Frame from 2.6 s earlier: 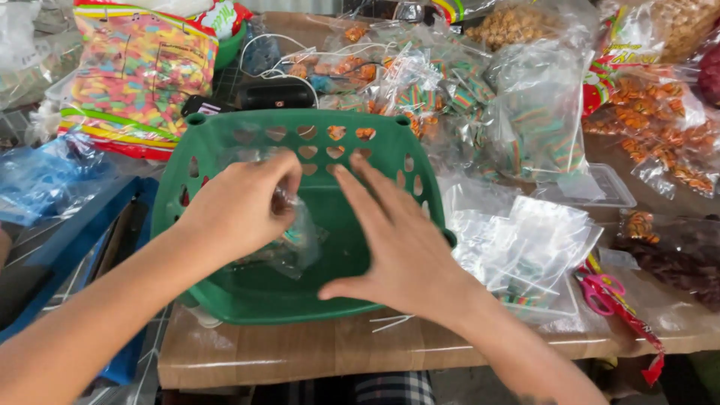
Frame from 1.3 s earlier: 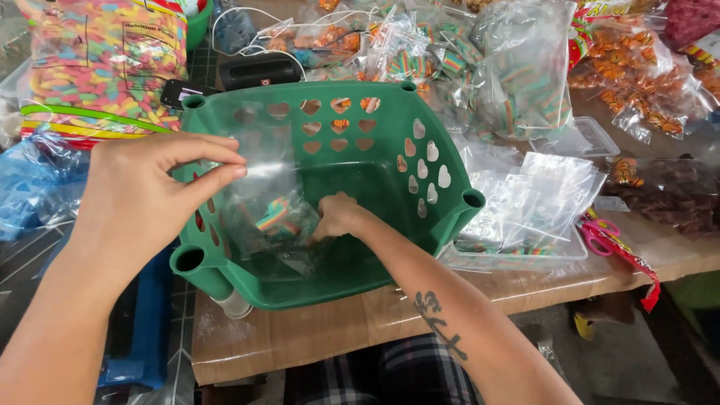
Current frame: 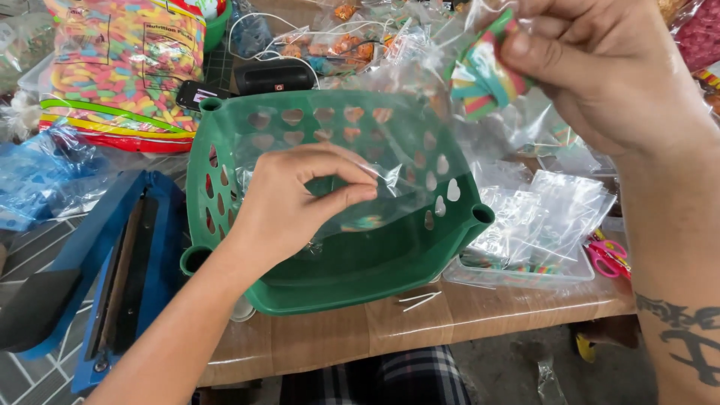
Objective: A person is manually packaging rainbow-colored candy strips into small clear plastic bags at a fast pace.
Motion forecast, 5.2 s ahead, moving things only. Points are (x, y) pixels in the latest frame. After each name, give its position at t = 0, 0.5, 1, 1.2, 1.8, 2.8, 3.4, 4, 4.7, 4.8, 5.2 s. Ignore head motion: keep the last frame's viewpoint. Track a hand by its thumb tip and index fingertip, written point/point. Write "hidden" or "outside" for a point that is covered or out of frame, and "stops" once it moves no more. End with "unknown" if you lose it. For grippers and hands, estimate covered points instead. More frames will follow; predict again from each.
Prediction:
small clear candy bag: (366, 197) (366, 209) (365, 214) (364, 205) (400, 141) (392, 150) stops
small clear candy bag: (456, 96) (476, 92) (501, 74) (531, 72) (555, 71) hidden hidden hidden hidden hidden hidden
small clear candy bag: hidden hidden hidden hidden hidden (282, 207) (333, 201) (360, 234) (352, 220) (330, 229) (309, 233)
left hand: (376, 197)/(377, 193) (382, 215)/(386, 209) (372, 204)/(373, 198) (375, 184)/(371, 186) (397, 107)/(394, 107) (268, 196)/(293, 169) (335, 209)/(353, 187) (355, 213)/(360, 195) (342, 189)/(350, 163) (328, 198)/(342, 176) (296, 217)/(288, 214)
right hand: (513, 51)/(501, 21) outside/(543, 33) (604, 11)/(586, 41) (589, 53)/(575, 74) (553, 135)/(552, 111) (572, 257)/(560, 246) (383, 241)/(401, 155) (366, 213)/(394, 123) (366, 208)/(373, 127) (362, 203)/(364, 130) (359, 166)/(377, 131)

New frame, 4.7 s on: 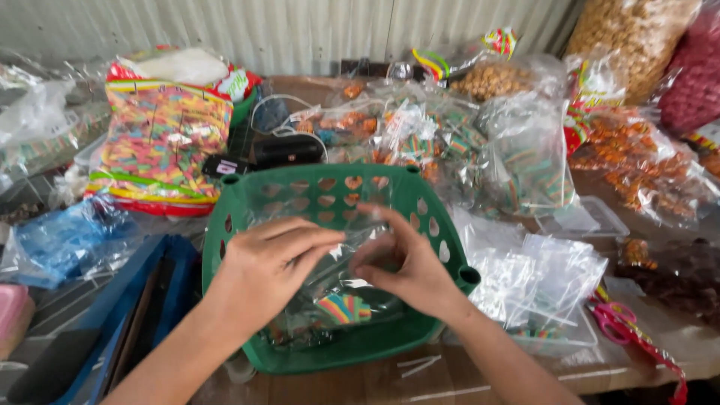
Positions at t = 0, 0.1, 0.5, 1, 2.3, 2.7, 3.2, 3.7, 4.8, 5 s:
small clear candy bag: (343, 281) (324, 289) (307, 293) (277, 236) (365, 274) (373, 281) (379, 291) (330, 260) (383, 239) (383, 239)
small clear candy bag: hidden hidden hidden (307, 279) (420, 193) (438, 196) (430, 183) (466, 145) (524, 162) hidden
left hand: (335, 254)/(341, 232) (324, 260)/(336, 242) (296, 278)/(290, 274) (258, 228)/(254, 229) (360, 280)/(368, 278) (380, 278)/(391, 268) (375, 278)/(381, 269) (353, 246)/(357, 244) (301, 268)/(293, 257) (301, 291)/(294, 266)
right hand: (357, 270)/(363, 201) (353, 266)/(353, 205) (354, 232)/(369, 202) (330, 294)/(346, 295) (459, 172)/(455, 140) (475, 160)/(462, 147) (452, 119)/(482, 138) (559, 87)/(538, 95) (523, 202)/(527, 189) (545, 195)/(542, 187)

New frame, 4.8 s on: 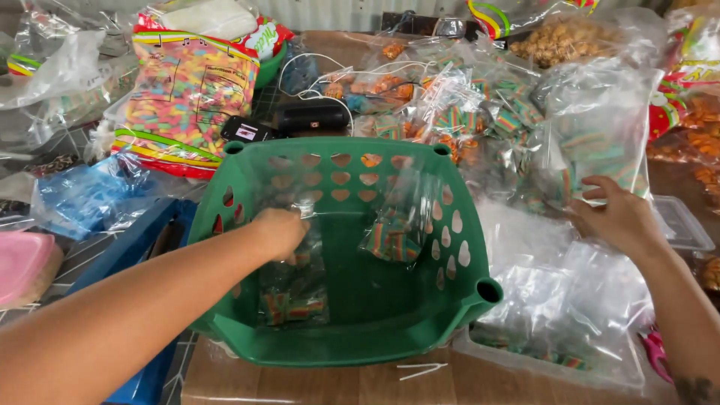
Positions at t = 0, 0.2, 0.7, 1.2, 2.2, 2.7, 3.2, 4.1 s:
small clear candy bag: (292, 242) (299, 250) (337, 267) (244, 309) (183, 269) (246, 296) (295, 320) (270, 336)
small clear candy bag: (292, 298) (292, 298) hidden hidden (293, 178) (392, 247) (445, 218) (465, 158)
left hand: (305, 249)/(298, 237) (305, 272)/(301, 245) (338, 254)/(355, 206) (261, 287)/(245, 276) (207, 224)/(216, 210) (303, 264)/(314, 258) (348, 237)/(354, 235) (350, 267)/(356, 260)
right hand: (574, 201)/(584, 185) (605, 200)/(603, 188) (362, 254)/(373, 153) (306, 253)/(301, 259) (369, 148)/(368, 147) (390, 197)/(385, 182) (501, 263)/(456, 184) (533, 113)/(524, 108)

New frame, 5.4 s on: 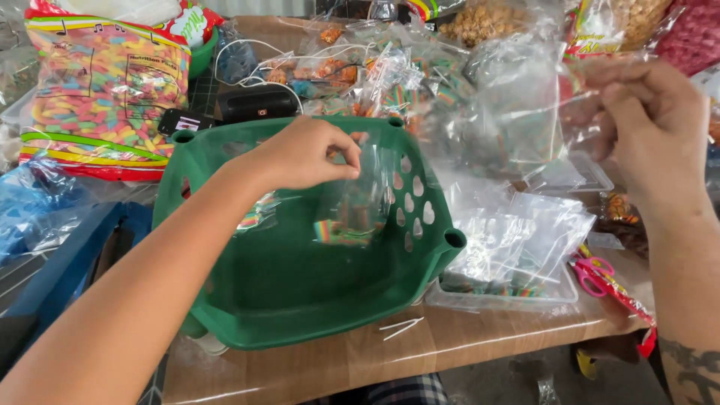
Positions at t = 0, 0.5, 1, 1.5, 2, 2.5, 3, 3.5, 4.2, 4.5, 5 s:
small clear candy bag: (351, 202) (375, 188) (376, 170) (373, 191) (373, 191) (373, 191) (373, 191) (373, 191) (373, 191) (373, 191) hidden
small clear candy bag: (506, 113) (493, 130) hidden hidden hidden hidden hidden hidden hidden hidden hidden
small clear candy bag: hidden (245, 199) (245, 199) (244, 182) (300, 161) (362, 279) (368, 360) (406, 220) (421, 191) (438, 114) (446, 119)
small clear candy bag: hidden hidden hidden hidden (246, 192) (246, 192) (246, 192) (246, 192) (265, 171) (317, 207) (347, 254)
left hand: (357, 176)/(353, 182) (366, 265)/(354, 257) (379, 257)/(375, 227) (225, 149)/(251, 130) (283, 151)/(298, 131) (392, 218)/(395, 199) (407, 294)/(377, 302) (310, 142)/(304, 120) (227, 130)/(243, 133) (293, 171)/(291, 174) (355, 244)/(354, 244)
right hand: (606, 87)/(589, 87) (496, 165)/(499, 152) (498, 176)/(492, 166) (381, 276)/(372, 273) (378, 269)/(394, 224) (390, 286)/(406, 215) (466, 288)/(434, 221) (420, 292)/(422, 262) (526, 207)/(507, 193) (541, 90)/(509, 86) (517, 60)/(486, 59)

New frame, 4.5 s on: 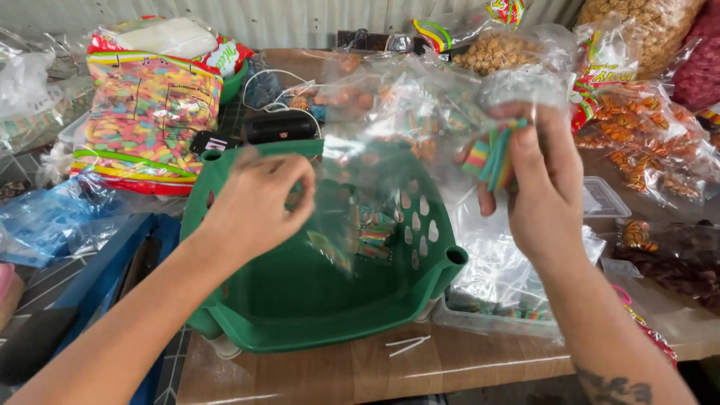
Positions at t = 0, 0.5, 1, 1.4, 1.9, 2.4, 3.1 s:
small clear candy bag: (433, 146) (441, 150) (420, 158) (476, 104) (536, 136) stops
small clear candy bag: (328, 225) (354, 269) (360, 269) (345, 263) (362, 212) (378, 218) (381, 193)
left hand: (308, 192)/(306, 194) (360, 260)/(359, 260) (362, 261)/(361, 259) (355, 250)/(352, 247) (351, 199)/(350, 200) (395, 202)/(387, 189) (384, 253)/(383, 229)
right hand: (522, 128)/(497, 123) (501, 102)/(477, 100) (469, 97)/(446, 107) (582, 51)/(558, 35) (564, 169)/(587, 160) (388, 212)/(389, 169) (407, 172)/(405, 135)

